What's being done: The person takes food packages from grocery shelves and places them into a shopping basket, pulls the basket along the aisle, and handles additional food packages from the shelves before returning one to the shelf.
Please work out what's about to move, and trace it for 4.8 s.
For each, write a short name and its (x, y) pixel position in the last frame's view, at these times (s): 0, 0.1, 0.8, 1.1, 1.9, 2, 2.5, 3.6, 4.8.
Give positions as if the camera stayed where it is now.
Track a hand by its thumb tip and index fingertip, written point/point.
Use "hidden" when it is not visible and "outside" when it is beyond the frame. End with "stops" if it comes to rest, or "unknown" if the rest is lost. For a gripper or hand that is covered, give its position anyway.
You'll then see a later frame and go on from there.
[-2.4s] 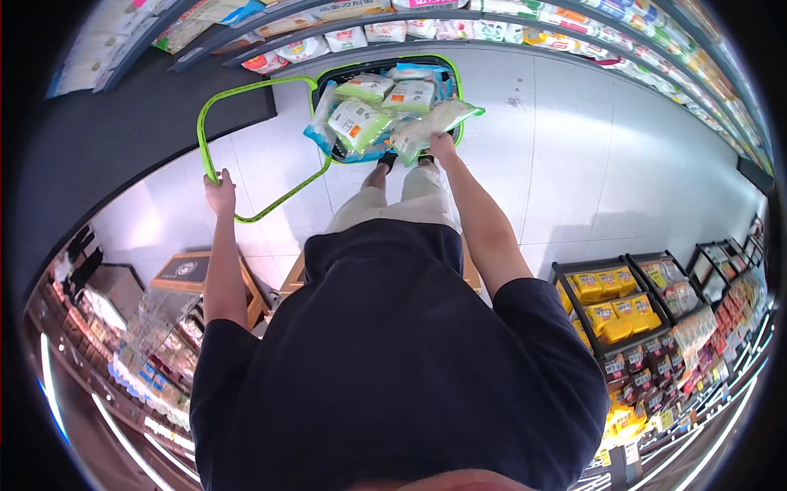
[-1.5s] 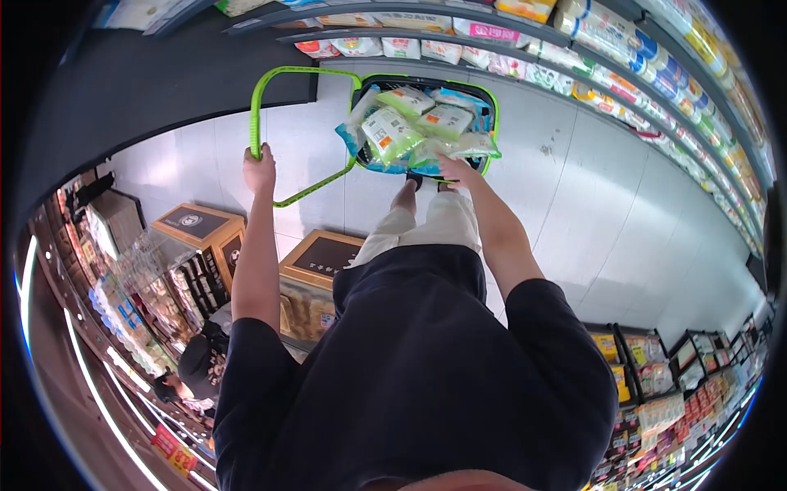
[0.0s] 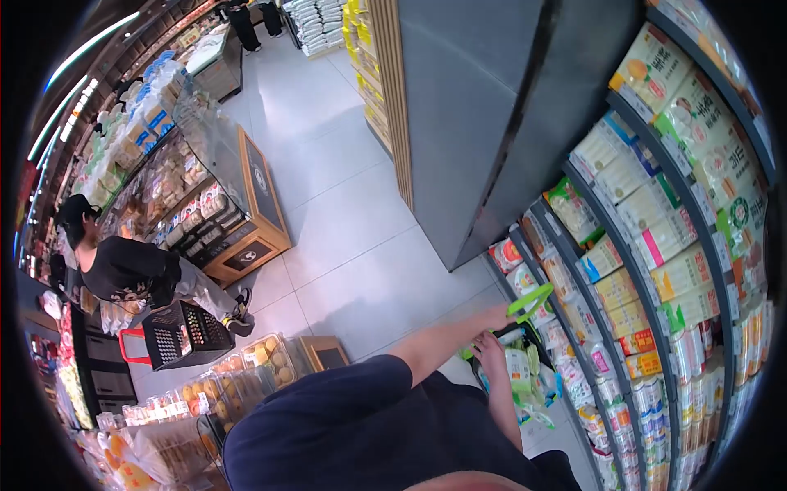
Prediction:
black shopping basket with green handle: (514, 371) (517, 363) (554, 342) (560, 367) (550, 375) (550, 373) (548, 373) (557, 413) (581, 463)
left hand: (517, 318)/(507, 308) (522, 320)/(513, 311) (532, 287)/(535, 266) (553, 291)/(563, 273) (539, 282)/(538, 281) (540, 284)/(538, 282) (544, 284)/(542, 283) (554, 312)/(553, 309) (584, 394)/(584, 391)
right hand: (486, 336)/(482, 331) (496, 330)/(490, 326) (513, 296)/(496, 305) (522, 317)/(500, 323) (483, 344)/(476, 346) (479, 341)/(473, 343) (478, 340)/(471, 339) (502, 375)/(495, 374) (527, 453)/(519, 451)

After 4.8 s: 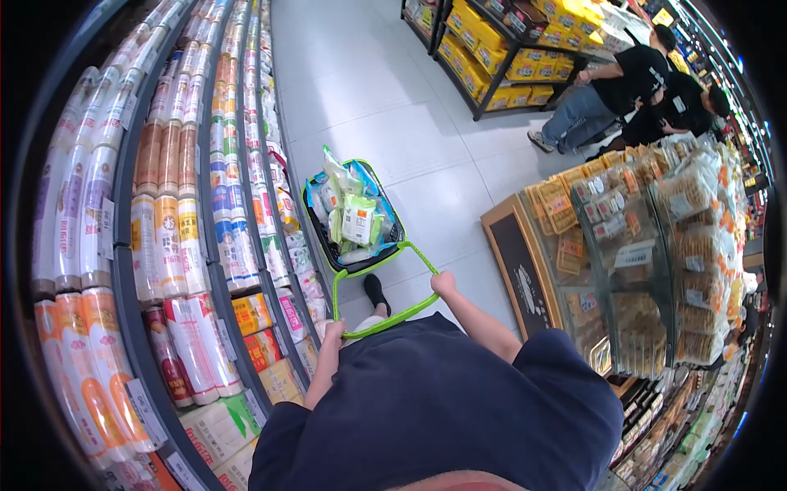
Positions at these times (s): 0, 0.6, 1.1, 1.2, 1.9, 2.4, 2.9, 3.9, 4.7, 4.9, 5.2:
black shopping basket with green handle: (353, 216) (323, 168) (314, 133) (313, 126) (304, 97) (288, 88) (276, 72) (284, 55) (277, 61) (273, 65) (270, 65)
left hand: (343, 318)/(344, 322) (319, 259)/(321, 265) (305, 217)/(306, 222) (299, 206)/(301, 212) (274, 162)/(276, 166) (264, 151)/(269, 153) (257, 127)/(257, 130) (255, 98)/(257, 101) (246, 96)/(249, 96) (242, 90)/(246, 91) (243, 86)/(246, 90)
right hand: (434, 277)/(439, 279) (409, 225)/(415, 227) (392, 185)/(397, 188) (387, 174)/(392, 178) (363, 147)/(365, 147) (343, 122)/(348, 125) (327, 97)/(332, 102) (322, 64)/(327, 68) (315, 86)/(317, 90) (313, 94)/(317, 97) (306, 88)/(306, 92)

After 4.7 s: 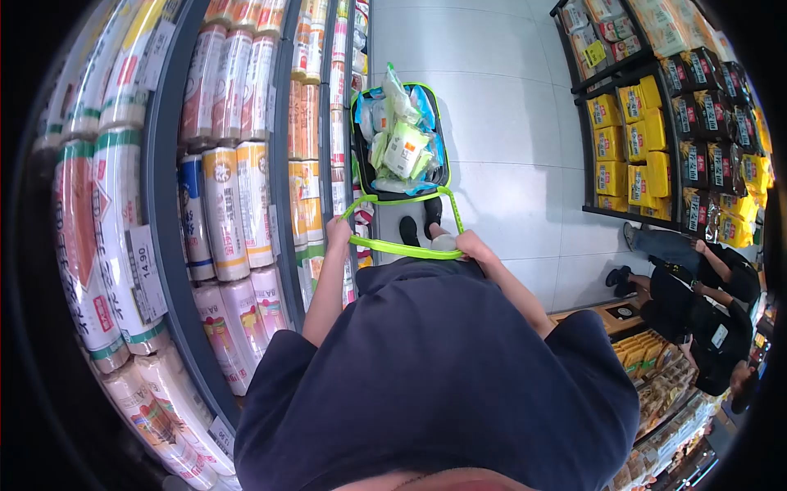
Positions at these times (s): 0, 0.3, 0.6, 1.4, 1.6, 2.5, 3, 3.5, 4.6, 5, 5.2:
black shopping basket with green handle: (400, 141) (392, 158) (388, 157) (393, 115) (397, 109) (403, 91) (393, 84) (386, 74) (411, 1) outside outside
left hand: (344, 220)/(349, 220) (338, 221)/(345, 219) (337, 200)/(341, 201) (335, 159)/(340, 159) (329, 156)/(335, 156) (323, 141)/(328, 139) (322, 131)/(326, 131) (322, 122)/(326, 121) (336, 48)/(336, 48) (337, 20)/(340, 22) (337, 10)/(338, 14)
right hand: (456, 244)/(457, 249) (450, 259)/(454, 262) (443, 245)/(441, 249) (441, 199)/(437, 201) (442, 187)/(436, 187) (439, 158)/(435, 162) (439, 157)/(436, 160) (440, 141)/(441, 142) (438, 42)/(435, 43) (432, 19)/(431, 24) (431, 5)/(428, 8)

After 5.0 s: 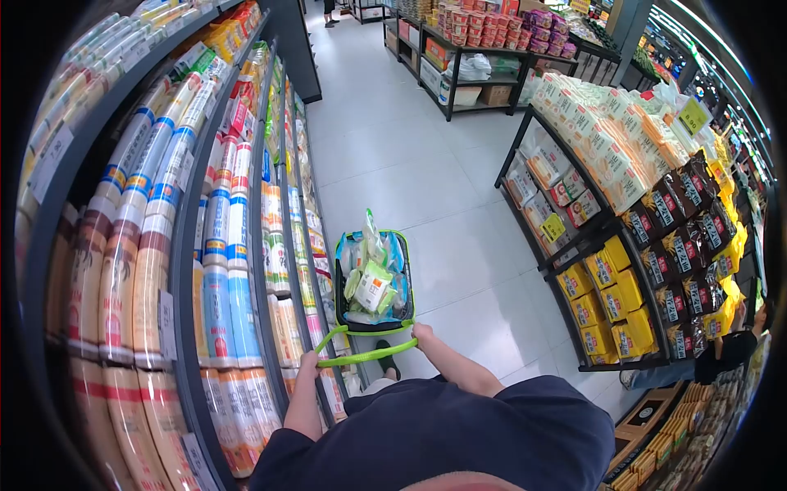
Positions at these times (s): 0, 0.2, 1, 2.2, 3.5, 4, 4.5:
black shopping basket with green handle: (374, 280) (368, 267) (363, 205) (378, 154) (396, 173) (399, 190) (392, 196)
left hand: (316, 354)/(319, 352) (311, 341)/(313, 342) (308, 284)/(308, 287) (321, 201)/(319, 203) (374, 251)/(375, 254) (408, 271)/(409, 274) (414, 270)/(405, 275)
right hand: (409, 326)/(408, 328) (408, 325)/(405, 326) (392, 253)/(397, 259) (398, 191)/(401, 197) (455, 207)/(455, 213) (478, 228)/(479, 233) (476, 220)/(477, 225)

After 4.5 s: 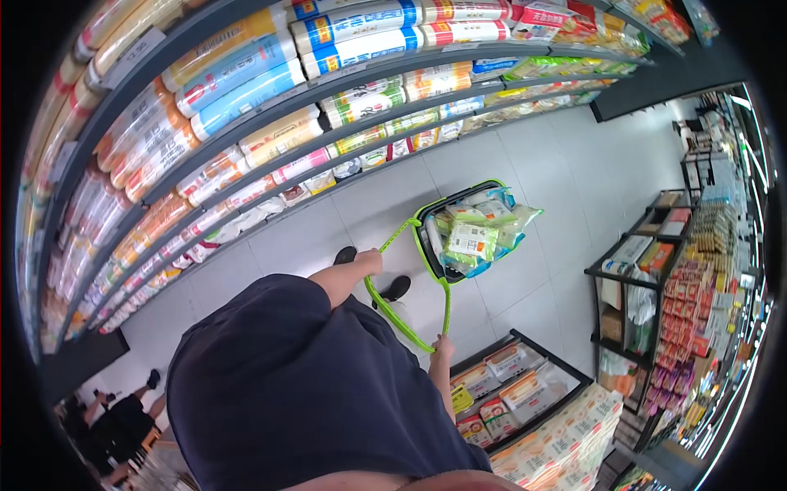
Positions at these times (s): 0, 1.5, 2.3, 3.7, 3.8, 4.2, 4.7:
black shopping basket with green handle: (469, 231) (534, 195) (562, 179) (587, 166) (586, 166) (592, 169) (590, 173)
left hand: (375, 267)/(370, 256) (485, 193)/(479, 193) (540, 161)/(534, 160) (585, 120)/(580, 122) (587, 122)/(583, 122) (601, 128)/(600, 130) (607, 152)/(605, 154)
right hand: (444, 333)/(439, 334) (545, 260)/(540, 265) (585, 223)/(580, 227) (607, 186)/(603, 186) (606, 188)/(602, 188) (623, 192)/(618, 195) (604, 275)/(602, 275)

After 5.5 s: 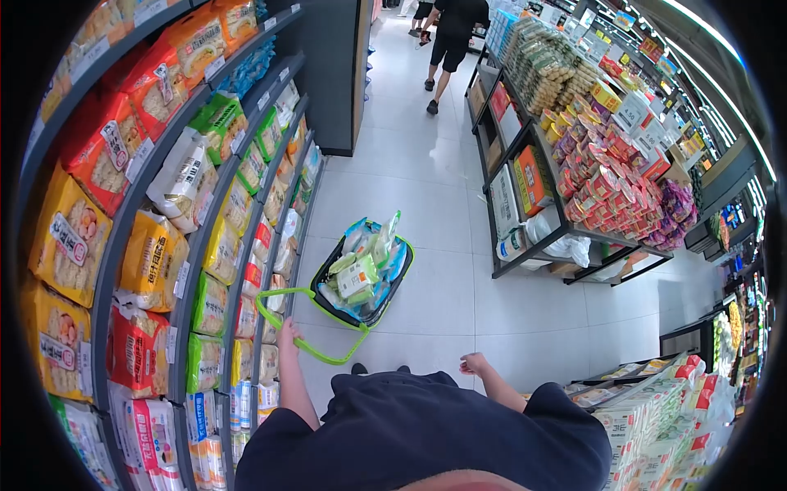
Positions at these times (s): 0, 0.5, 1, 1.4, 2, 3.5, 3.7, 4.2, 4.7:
long clear and green food package: (385, 241) (385, 241) (385, 241) (385, 241) (387, 232) (386, 228) (386, 228) (383, 226) (381, 217)
left hand: (289, 318)/(292, 323) (272, 321)/(274, 328) (294, 335)/(281, 344) (385, 261)/(380, 268) (393, 230)/(378, 227) (421, 262)/(423, 266) (417, 260)/(420, 262) (384, 219)/(387, 223) (371, 181)/(373, 186)
right hand: (462, 358)/(461, 361) (460, 366)/(460, 368) (479, 276)/(480, 281) (488, 247)/(489, 251) (502, 256)/(503, 259) (441, 173)/(440, 178) (463, 170)/(466, 170) (419, 136)/(420, 140) (424, 117)/(426, 120)

